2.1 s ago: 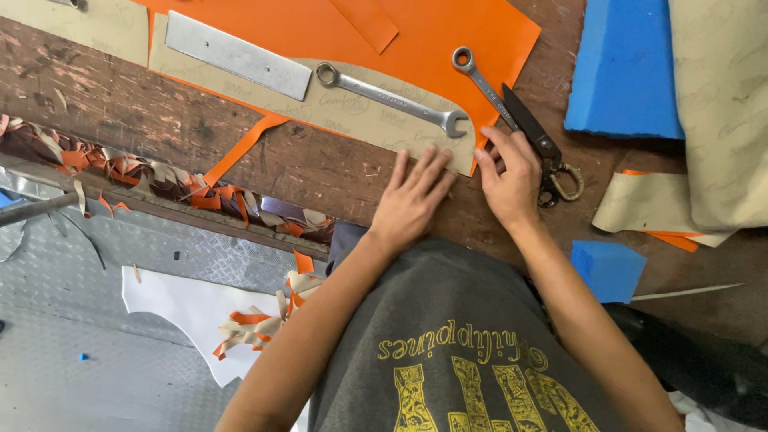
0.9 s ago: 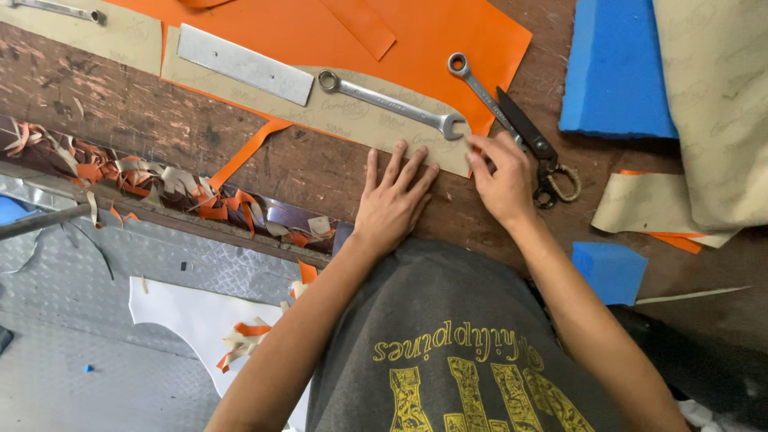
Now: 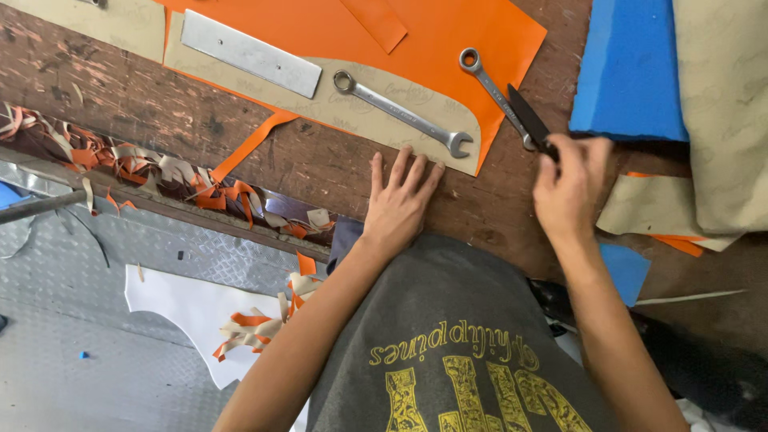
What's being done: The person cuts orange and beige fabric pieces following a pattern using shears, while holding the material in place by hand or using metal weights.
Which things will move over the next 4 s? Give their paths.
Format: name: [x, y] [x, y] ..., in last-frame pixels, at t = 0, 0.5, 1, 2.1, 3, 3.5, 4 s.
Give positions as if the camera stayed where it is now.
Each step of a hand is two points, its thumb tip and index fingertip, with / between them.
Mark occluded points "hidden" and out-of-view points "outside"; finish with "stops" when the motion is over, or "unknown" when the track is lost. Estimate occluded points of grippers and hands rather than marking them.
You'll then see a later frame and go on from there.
black metal shears: [546, 144] [550, 147] [521, 170] [427, 177] [414, 183] [417, 177] [418, 177]
left hand: [419, 201]/[439, 162] [353, 152]/[360, 124] [309, 147]/[306, 132] [338, 130]/[313, 95] [335, 133]/[319, 106] [333, 135]/[317, 106] [324, 133]/[322, 114]
right hand: [546, 160]/[553, 140] [552, 201]/[567, 182] [549, 239]/[538, 227] [480, 197]/[466, 200] [462, 216]/[451, 216] [467, 202]/[451, 200] [469, 199]/[454, 200]

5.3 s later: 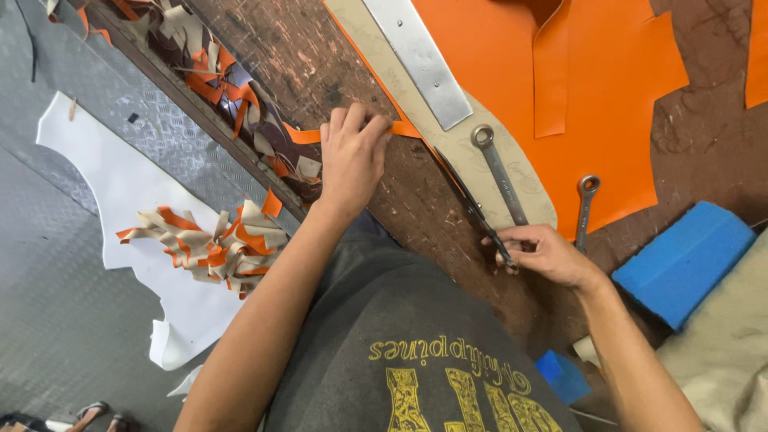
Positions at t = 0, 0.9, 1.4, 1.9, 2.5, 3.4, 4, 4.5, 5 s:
black metal shears: [472, 206] [462, 185] [461, 183] [460, 179] [453, 176] [432, 142] [419, 122] [406, 104] [391, 96]
narrow orange fabric offcut strip: [350, 130] [343, 124] [340, 123] [338, 121] [337, 122] [333, 117] [327, 114] stops
left hand: [387, 133]/[389, 121] [388, 134]/[388, 126] [387, 134]/[391, 124] [385, 136]/[388, 130] [382, 136]/[388, 127] [385, 141]/[385, 135] [378, 149]/[385, 138] [383, 147]/[387, 138] [378, 152]/[387, 138]
right hand: [504, 248]/[488, 238] [494, 231]/[478, 221] [496, 227]/[479, 218] [494, 223]/[476, 214] [487, 218]/[469, 208] [466, 182]/[449, 174] [456, 168]/[438, 161] [444, 153]/[426, 147] [422, 142]/[407, 137]

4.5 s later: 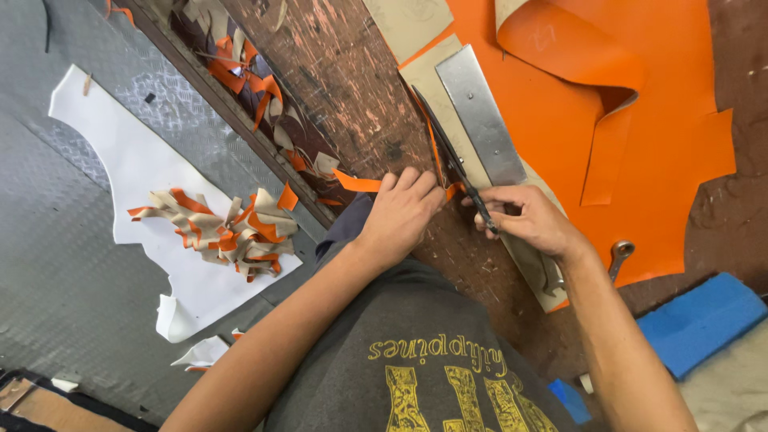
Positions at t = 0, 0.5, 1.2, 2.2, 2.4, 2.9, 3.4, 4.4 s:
black metal shears: [456, 162] [443, 154] [433, 158] [541, 305] [499, 324] [469, 308] [470, 303] [488, 300]
left hand: [433, 209]/[437, 201] [427, 214]/[437, 201] [421, 219]/[432, 209] [481, 226]/[511, 218] [530, 263]/[551, 261] [523, 274]/[561, 264] [532, 278]/[567, 268] [522, 272]/[558, 262]
right hand: [489, 217]/[470, 206] [470, 206]/[454, 196] [458, 200]/[443, 194] [507, 351]/[496, 329] [477, 357]/[467, 342] [450, 343]/[445, 326] [449, 336]/[445, 319] [467, 334]/[463, 315]

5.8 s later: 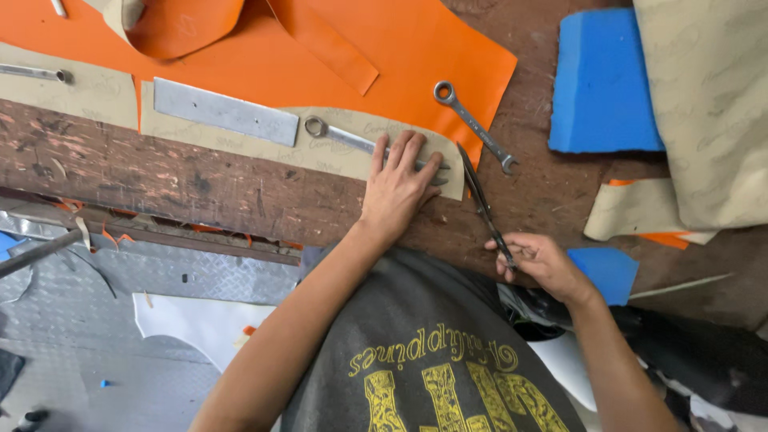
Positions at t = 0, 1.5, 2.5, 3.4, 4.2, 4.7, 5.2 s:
black metal shears: [484, 208] [495, 185] [508, 168] [501, 163] [483, 149] [471, 142] [472, 140]
left hand: [435, 191]/[439, 154] [431, 189]/[433, 153] [434, 190]/[433, 153] [434, 194]/[425, 157] [434, 193]/[422, 160] [437, 192]/[421, 159] [270, 135]/[231, 102]
right hand: [505, 257]/[490, 246] [535, 230]/[514, 222] [557, 197]/[540, 199] [545, 187]/[530, 190] [532, 170]/[514, 173] [524, 164]/[500, 165] [525, 164]/[502, 163]

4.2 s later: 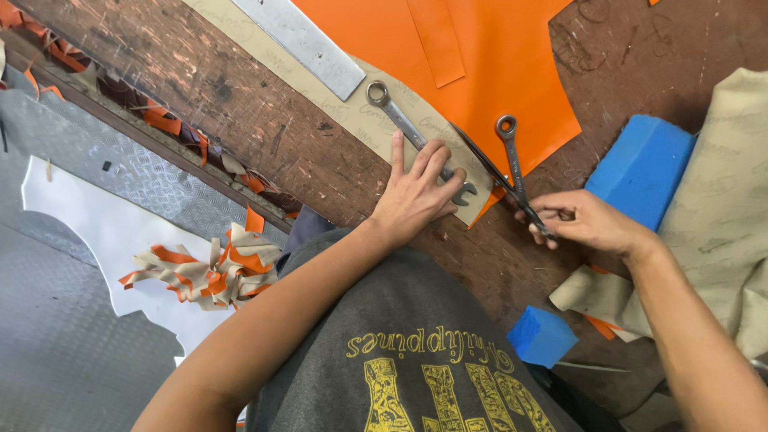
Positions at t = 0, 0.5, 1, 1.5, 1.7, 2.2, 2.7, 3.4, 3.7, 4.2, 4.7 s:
black metal shears: [508, 187] [500, 176] [500, 174] [499, 173] [499, 171] [500, 171] [498, 170] [489, 158] [485, 153] [485, 140] [473, 127]
left hand: [452, 209]/[459, 174] [457, 210]/[459, 173] [327, 81]/[305, 26] [323, 83]/[290, 24] [323, 83]/[300, 16] [325, 94]/[297, 32] [359, 124]/[325, 72] [390, 155]/[366, 111] stops
right hand: [544, 224]/[524, 220] [540, 216]/[517, 207] [539, 215]/[517, 206] [536, 212]/[517, 206] [538, 211]/[518, 207] [541, 211]/[523, 207] [539, 206]/[519, 204] [534, 192]/[512, 188] [528, 187]/[508, 186] [530, 171]/[511, 170] [520, 154]/[501, 155]

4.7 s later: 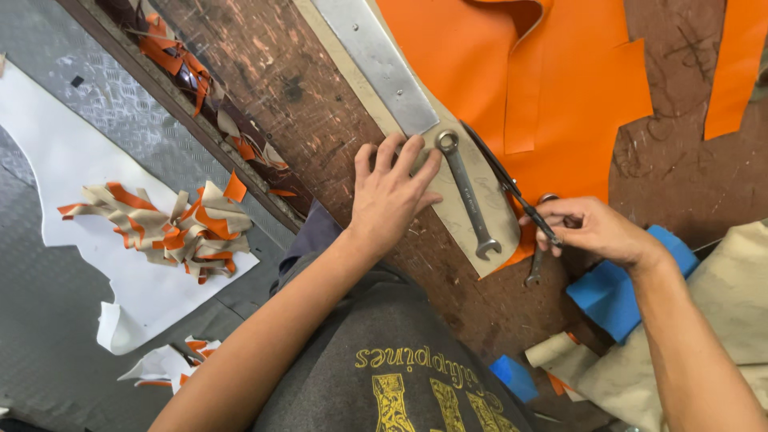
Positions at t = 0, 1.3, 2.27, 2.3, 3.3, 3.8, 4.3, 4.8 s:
black metal shears: [511, 187] [496, 161] [469, 154] [467, 150] [435, 117] [427, 102] [416, 83] [409, 67]
left hand: [437, 197]/[435, 151] [382, 116]/[325, 25] [380, 123]/[322, 31] [379, 122]/[322, 31] [379, 125]/[328, 36] stops
right hand: [547, 231]/[526, 222] [534, 207]/[516, 197] [498, 201]/[483, 193] [496, 200]/[481, 191] [463, 173]/[449, 168] [451, 156]/[438, 155] [444, 139]/[427, 135] [433, 121]/[422, 118]

